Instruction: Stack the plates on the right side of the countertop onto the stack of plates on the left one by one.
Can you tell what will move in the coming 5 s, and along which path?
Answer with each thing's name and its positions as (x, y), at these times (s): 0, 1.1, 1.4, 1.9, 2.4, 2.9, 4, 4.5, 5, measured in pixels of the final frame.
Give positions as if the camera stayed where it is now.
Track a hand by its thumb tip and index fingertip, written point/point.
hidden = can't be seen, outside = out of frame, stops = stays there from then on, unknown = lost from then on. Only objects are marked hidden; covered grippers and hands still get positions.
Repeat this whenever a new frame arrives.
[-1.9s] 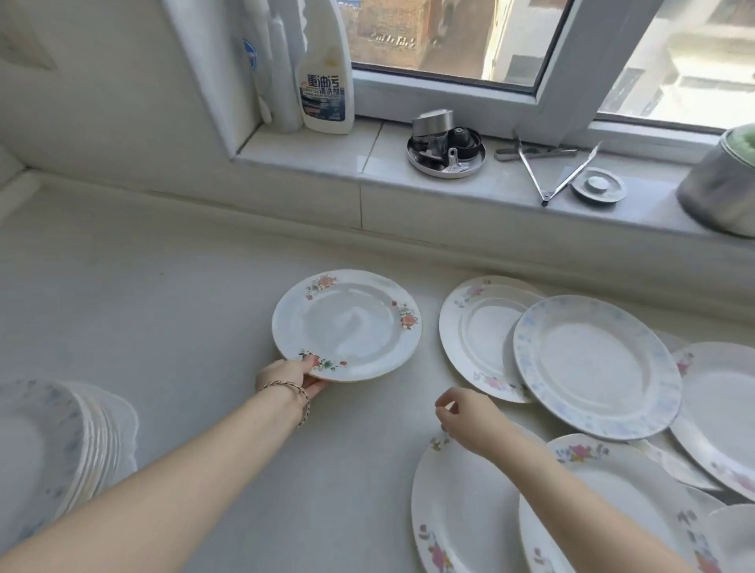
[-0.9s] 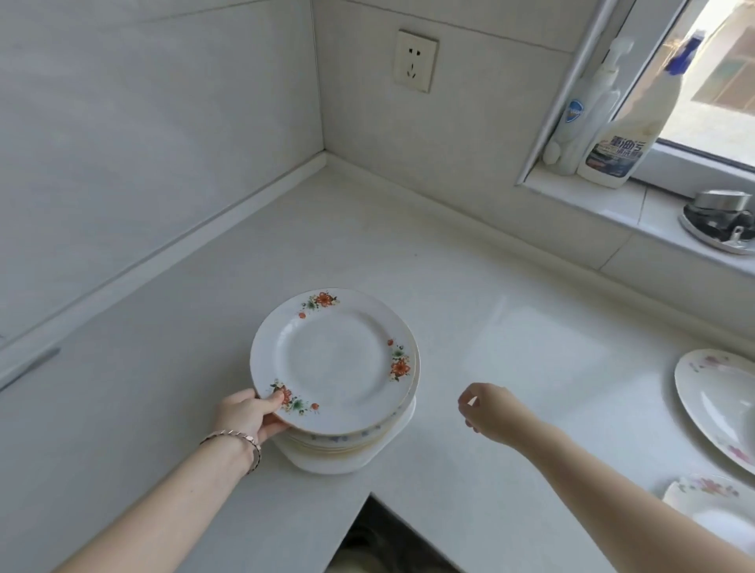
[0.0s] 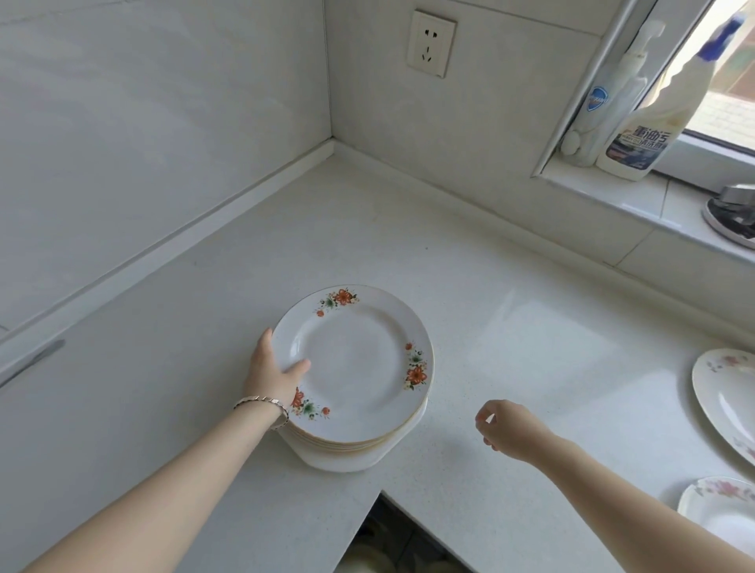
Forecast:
white plate with orange flowers: (352, 363) hidden hidden hidden (328, 362) (328, 362) hidden hidden hidden
white plate with pink flowers: outside outside outside outside (696, 487) (408, 359) (347, 369) (336, 360) (336, 360)
left hand: (306, 361)/(269, 330) (736, 487)/(727, 494) (726, 502)/(726, 516) (702, 487)/(725, 508) (547, 393)/(547, 397) (264, 321)/(271, 316) (260, 318)/(269, 310) (484, 344)/(490, 341) (667, 423)/(662, 422)
right hand: (480, 417)/(476, 421) outside outside outside outside (465, 338)/(472, 347) (387, 339)/(403, 303) (559, 401)/(545, 394) outside

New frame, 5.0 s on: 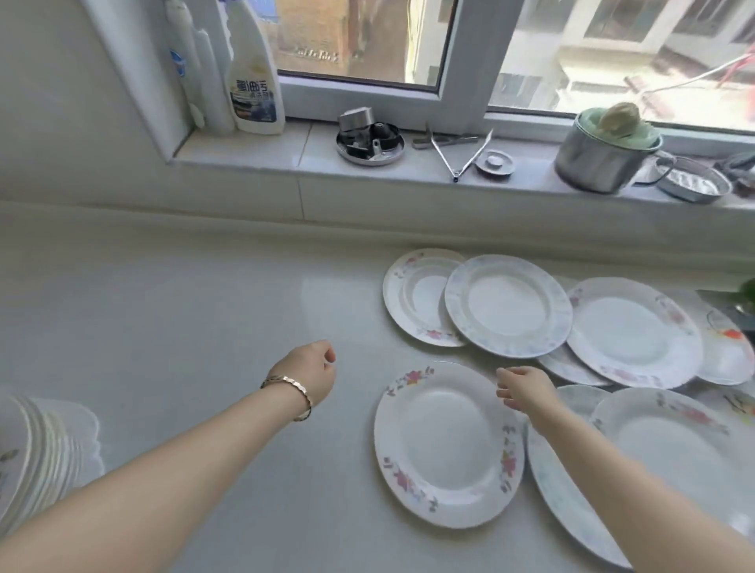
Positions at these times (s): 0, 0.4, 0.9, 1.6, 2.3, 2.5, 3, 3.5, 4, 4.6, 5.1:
white plate with blue-patterned rim: (508, 305) (508, 307) (439, 303) (26, 415) outside outside (13, 477) outside stops
white plate with pink flowers: (449, 443) (449, 443) (449, 443) (449, 443) (449, 443) (449, 443) (449, 443) (449, 443) (450, 443) (381, 405) outside
left hand: (322, 361)/(330, 358) (331, 359)/(337, 358) (259, 364)/(267, 359) outside outside outside outside (135, 417)/(157, 408) (398, 425)/(384, 431) (303, 392)/(305, 404) outside
right hand: (499, 373)/(499, 379) (510, 339)/(509, 340) (466, 341)/(467, 331) (64, 419)/(55, 419) (8, 442)/(26, 472) outside/(36, 472) (7, 428)/(44, 427) (297, 414)/(295, 420) (512, 410)/(506, 411) (484, 395)/(481, 399) (256, 410)/(262, 408)

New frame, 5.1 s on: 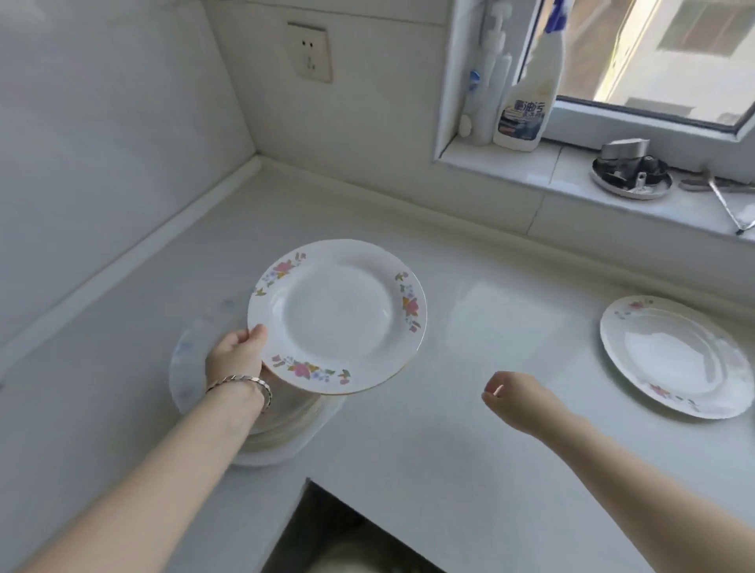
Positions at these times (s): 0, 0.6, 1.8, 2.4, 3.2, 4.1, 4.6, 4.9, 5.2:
white plate with pink flowers: (337, 315) (252, 348) (248, 360) (248, 360) (248, 360) (248, 360) hidden hidden hidden
white plate with pink flowers: (676, 356) (676, 356) (676, 356) (676, 356) (659, 356) (292, 338) (259, 355) (251, 356) (251, 355)
left hand: (265, 327)/(264, 333) (192, 364)/(186, 382) (241, 357)/(209, 328) (485, 360)/(487, 367) (490, 364)/(492, 374) (138, 375)/(153, 369) (141, 362)/(157, 353) (140, 356)/(156, 348) (184, 332)/(200, 322)
right hand: (486, 391)/(484, 391) (410, 370)/(411, 374) (418, 397)/(419, 402) (606, 420)/(600, 424) (705, 396)/(702, 389) (344, 349)/(341, 338) (317, 358)/(331, 350) (313, 345)/(337, 347) (329, 336)/(346, 357)

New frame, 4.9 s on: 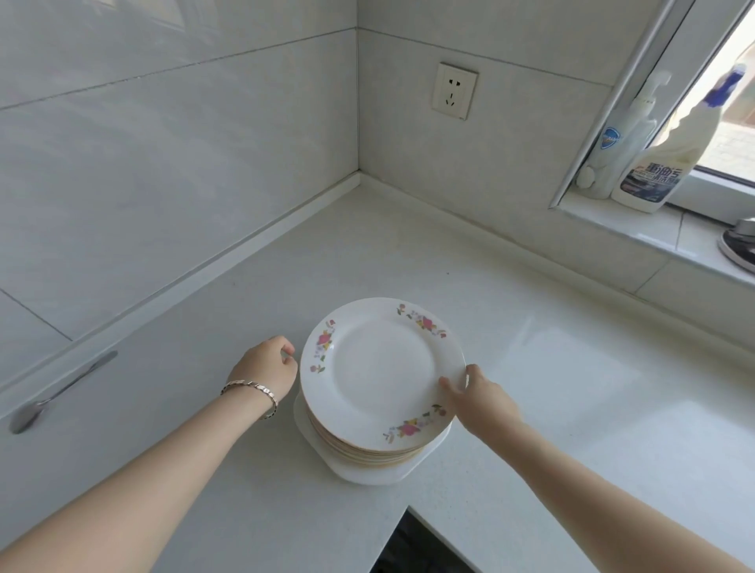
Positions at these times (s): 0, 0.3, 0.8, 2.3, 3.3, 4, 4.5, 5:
white plate with pink flowers: outside outside outside outside (455, 359) (377, 365) (379, 367) (356, 366)
left hand: (281, 355)/(289, 348) (331, 339)/(338, 331) (605, 430)/(596, 438) outside (386, 361)/(387, 371) (320, 364)/(317, 388) (336, 367)/(311, 364) (383, 366)/(357, 340)
right hand: (447, 374)/(462, 379) (463, 368)/(469, 391) (722, 529)/(717, 537) outside (604, 446)/(595, 445) (551, 404)/(537, 404) (538, 407)/(524, 408) (546, 421)/(532, 420)

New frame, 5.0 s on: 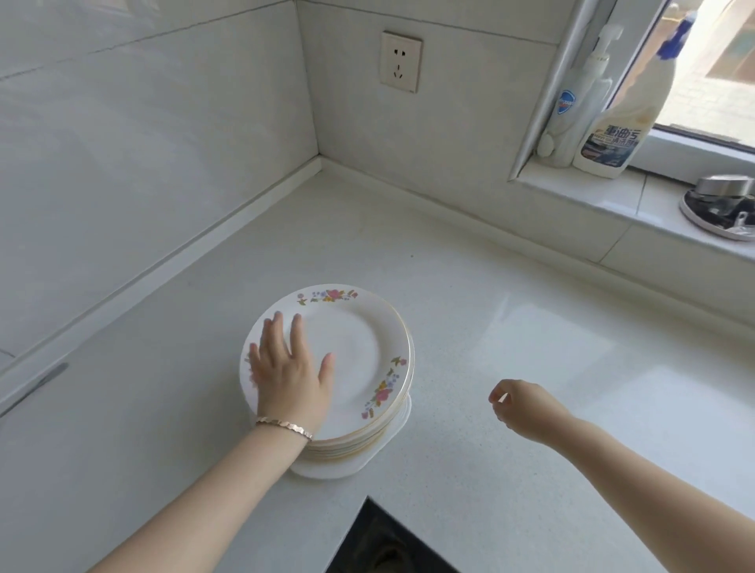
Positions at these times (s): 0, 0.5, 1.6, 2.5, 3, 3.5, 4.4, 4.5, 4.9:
white plate with blue-patterned rim: outside outside outside (503, 412) (332, 368) (285, 365) (709, 473) stops
left hand: (325, 360)/(299, 335) (619, 431)/(611, 443) (727, 549)/(716, 562) (293, 362)/(298, 378) (222, 368)/(233, 380) (217, 361)/(225, 373) (689, 448)/(677, 455) outside/(748, 498) outside
right hand: (499, 401)/(488, 401) (744, 533)/(730, 529) outside (525, 356)/(523, 363) (417, 332)/(421, 346) (388, 335)/(393, 329) outside outside outside

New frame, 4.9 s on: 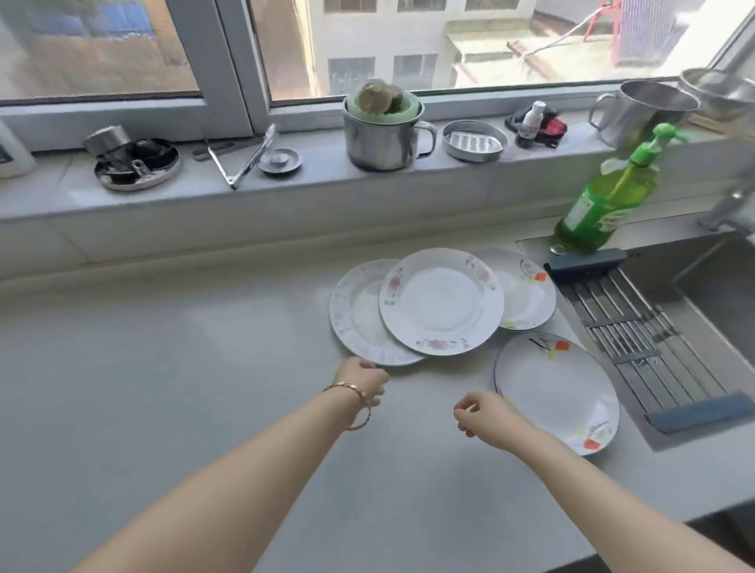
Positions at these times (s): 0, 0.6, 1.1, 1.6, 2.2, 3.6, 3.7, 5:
white plate with pink flowers: (441, 301) (445, 295) (363, 280) outside outside outside outside hidden
left hand: (380, 380)/(379, 371) (412, 315)/(413, 310) (314, 321)/(314, 311) outside outside outside outside (295, 363)/(304, 370)
right hand: (459, 410)/(454, 417) (463, 372)/(457, 375) (409, 373)/(410, 378) (142, 442)/(138, 452) outside outside outside (449, 341)/(456, 343)

